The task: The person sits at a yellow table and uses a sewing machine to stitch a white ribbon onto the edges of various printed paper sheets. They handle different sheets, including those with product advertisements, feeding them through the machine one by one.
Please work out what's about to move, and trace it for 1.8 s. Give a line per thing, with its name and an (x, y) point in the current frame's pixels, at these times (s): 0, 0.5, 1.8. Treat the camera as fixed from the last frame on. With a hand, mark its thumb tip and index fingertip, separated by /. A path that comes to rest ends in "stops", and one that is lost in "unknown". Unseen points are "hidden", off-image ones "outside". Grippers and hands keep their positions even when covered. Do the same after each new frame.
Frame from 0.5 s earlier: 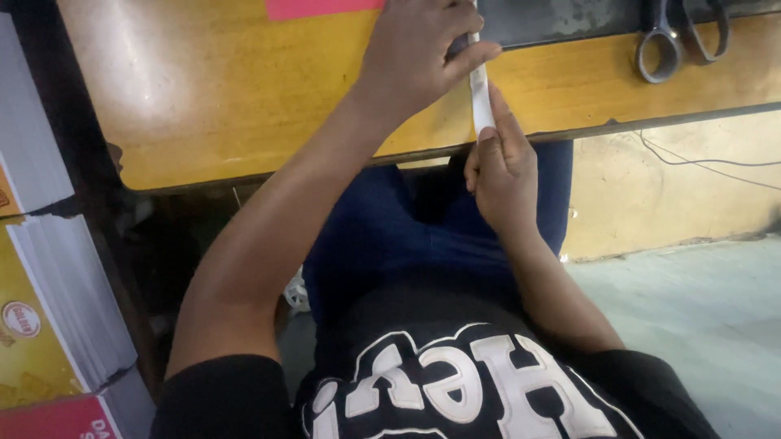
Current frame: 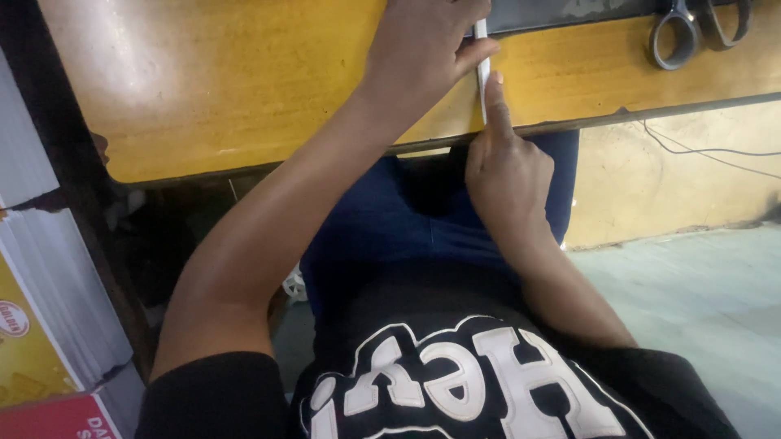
left hand: (493, 44)/(472, 21) (491, 82)/(476, 45) (493, 100)/(480, 51)
right hand: (491, 135)/(495, 79) (492, 132)/(490, 98) (493, 144)/(489, 128)

